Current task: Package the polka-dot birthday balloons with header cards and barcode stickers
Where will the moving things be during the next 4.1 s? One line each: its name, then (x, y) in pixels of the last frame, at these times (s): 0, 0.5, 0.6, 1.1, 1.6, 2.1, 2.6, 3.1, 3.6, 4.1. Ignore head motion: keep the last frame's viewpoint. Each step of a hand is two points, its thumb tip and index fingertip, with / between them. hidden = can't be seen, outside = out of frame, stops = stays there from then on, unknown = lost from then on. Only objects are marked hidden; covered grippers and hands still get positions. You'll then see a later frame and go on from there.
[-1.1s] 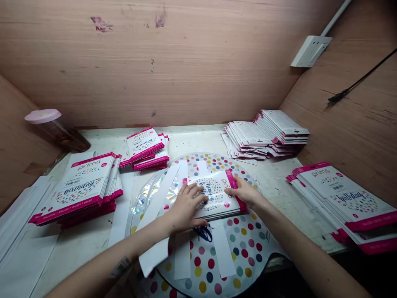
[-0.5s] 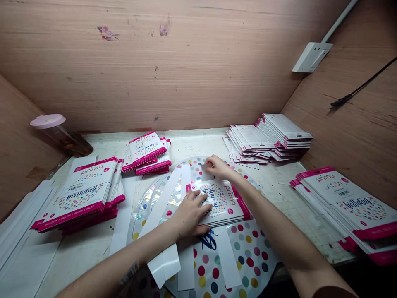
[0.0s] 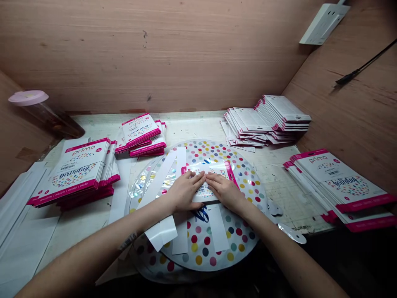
white paper band strip: (216, 220) (217, 224) (216, 221) (210, 187) (210, 188) (212, 188) (208, 186) stops
white barcode sticker: (161, 233) (162, 230) (162, 230) (161, 221) (161, 219) (163, 218) (161, 222) (161, 225) (167, 223) (162, 215)
left hand: (201, 206)/(207, 179) (202, 206)/(207, 179) (203, 207)/(207, 180) (205, 201)/(206, 183) (204, 202)/(204, 171) (205, 203)/(207, 172) (199, 192)/(206, 181) (202, 200)/(206, 180) (202, 202)/(206, 180) (199, 191)/(206, 180)
right hand: (210, 187)/(202, 183) (234, 236)/(227, 226) (228, 248)/(216, 232) (212, 178)/(211, 182) (206, 177)/(210, 179) (205, 171)/(211, 172) (179, 214)/(169, 215) (178, 226)/(171, 234) (180, 218)/(171, 219) (176, 211)/(168, 207)

